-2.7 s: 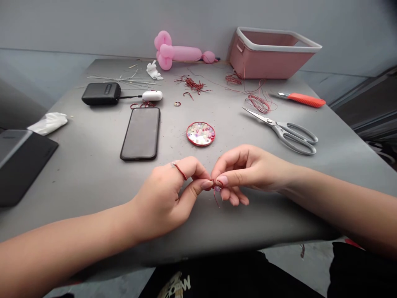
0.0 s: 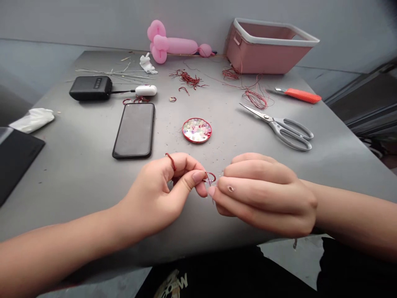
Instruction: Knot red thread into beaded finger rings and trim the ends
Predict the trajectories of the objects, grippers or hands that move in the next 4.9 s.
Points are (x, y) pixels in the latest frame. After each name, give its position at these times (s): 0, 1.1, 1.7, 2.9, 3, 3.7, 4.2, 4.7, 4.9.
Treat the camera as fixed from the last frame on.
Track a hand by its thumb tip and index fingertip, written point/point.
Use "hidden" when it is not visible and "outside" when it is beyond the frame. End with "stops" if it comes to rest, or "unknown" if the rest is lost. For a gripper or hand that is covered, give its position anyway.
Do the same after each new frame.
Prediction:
left hand: (203, 173)/(205, 185) (205, 189)/(212, 186) (200, 178)/(202, 187) (208, 170)/(210, 179) (207, 168)/(209, 182) (201, 172)/(203, 181) (197, 174)/(208, 180) (200, 185)/(204, 199) (202, 179)/(204, 192)
right hand: (211, 187)/(226, 210) (215, 181)/(228, 187) (210, 186)/(207, 185) (213, 169)/(220, 176) (212, 170)/(218, 177) (217, 150)/(230, 162) (208, 180)/(215, 174) (212, 177)/(211, 187) (215, 187)/(209, 197)

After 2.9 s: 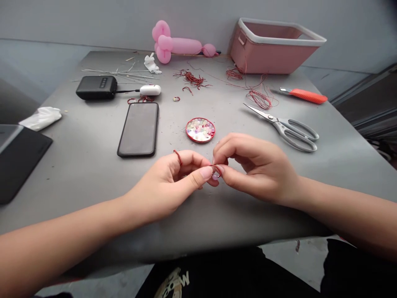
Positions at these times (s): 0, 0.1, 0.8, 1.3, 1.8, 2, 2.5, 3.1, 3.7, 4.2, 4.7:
red thread ring with pale purple bead: (215, 171) (213, 173) (209, 172) (214, 175) (213, 186) (212, 180) (213, 171) (211, 172) (214, 176) (208, 173) (212, 178)
left hand: (212, 169)/(213, 178) (211, 167)/(212, 181) (204, 171)/(206, 180) (201, 173)/(212, 179) (203, 184)/(207, 198) (205, 178)/(207, 191) (204, 172)/(209, 179) (205, 176)/(206, 173) (212, 182)/(208, 179) (199, 172)/(201, 178) (206, 174)/(204, 182)
right hand: (216, 168)/(224, 175) (216, 169)/(221, 176) (221, 150)/(234, 161) (212, 179)/(219, 174) (216, 176)/(214, 186) (218, 186)/(213, 196) (217, 183)/(216, 190) (213, 173)/(214, 173) (217, 174)/(222, 177) (215, 173)/(212, 177) (212, 181)/(212, 183)

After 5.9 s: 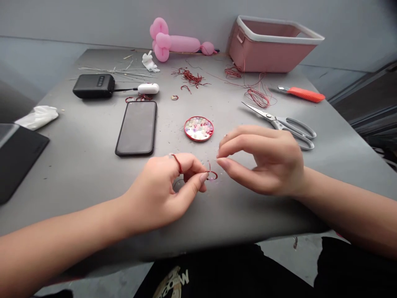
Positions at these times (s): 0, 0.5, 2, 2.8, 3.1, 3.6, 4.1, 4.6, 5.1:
red thread ring with pale purple bead: (211, 175) (208, 175) (213, 165) (209, 169) (213, 173) (204, 169) (211, 173) (213, 170) (221, 179)
left hand: (203, 177)/(204, 187) (203, 178)/(196, 191) (204, 172)/(213, 177) (198, 170)/(203, 174) (201, 176)/(206, 185) (196, 168)/(199, 173) (200, 173)/(204, 178) (209, 169)/(204, 177) (215, 181)/(213, 189)
right hand: (220, 163)/(220, 170) (218, 183)/(213, 192) (223, 192)/(224, 199) (215, 174)/(216, 176) (219, 171)/(222, 178) (211, 172)/(210, 174) (217, 169)/(215, 177) (212, 170)/(212, 171) (223, 176)/(226, 182)

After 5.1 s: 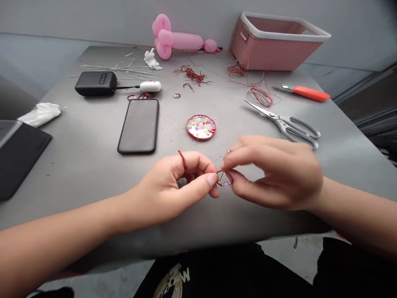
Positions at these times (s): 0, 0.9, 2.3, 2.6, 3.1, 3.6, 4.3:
red thread ring with pale purple bead: (224, 178) (213, 169) (213, 162) (210, 156) (203, 165) (202, 181) (208, 198)
left hand: (218, 180)/(216, 188) (203, 173)/(205, 180) (207, 169)/(212, 173) (209, 158)/(206, 159) (209, 164)/(199, 148) (192, 175)/(219, 169) (217, 241)/(217, 239)
right hand: (226, 175)/(229, 182) (213, 170)/(213, 174) (219, 186)/(226, 192) (214, 164)/(216, 157) (204, 177)/(202, 165) (204, 187)/(191, 175) (218, 209)/(208, 193)

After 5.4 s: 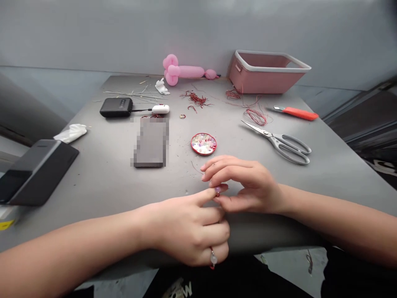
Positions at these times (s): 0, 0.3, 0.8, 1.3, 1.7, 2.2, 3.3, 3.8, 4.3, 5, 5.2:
red thread ring with pale purple bead: (218, 191) (223, 158) (214, 159) (209, 154) (210, 162) (212, 167) (208, 170) (209, 172) (211, 174) (209, 177) (211, 175)
left hand: (222, 240)/(214, 244) (209, 196)/(216, 199) (212, 162)/(208, 147) (214, 159)/(204, 161) (213, 167)/(204, 167) (207, 171)/(207, 171) (203, 169)/(203, 171) (204, 170)/(204, 173) (209, 171)/(205, 178) stops
right hand: (214, 197)/(215, 193) (220, 170)/(215, 159) (214, 159)/(208, 155) (217, 154)/(213, 157) (213, 167)/(210, 167) (213, 159)/(210, 168) (215, 171)/(210, 171) (212, 171)/(210, 174) (218, 179)/(219, 187) (215, 178)/(217, 186) (218, 171)/(218, 179)

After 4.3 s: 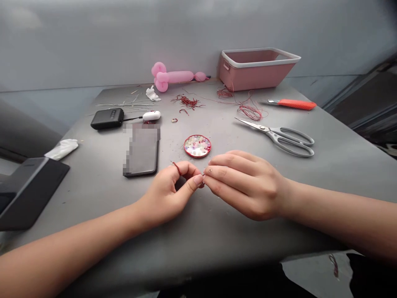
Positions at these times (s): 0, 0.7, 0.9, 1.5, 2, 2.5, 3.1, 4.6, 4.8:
left hand: (202, 175)/(199, 183) (202, 179)/(200, 188) (201, 177)/(201, 186) (201, 177)/(202, 186) (198, 179)/(201, 186) (194, 174)/(195, 179) (199, 180)/(202, 185) (202, 180)/(202, 189) (204, 180)/(202, 191)
right hand: (212, 183)/(215, 192) (209, 183)/(213, 191) (211, 174)/(213, 183) (203, 177)/(207, 185) (206, 178)/(210, 183) (207, 176)/(203, 172) (211, 176)/(207, 180) (214, 186)/(220, 196) (213, 186)/(224, 198)

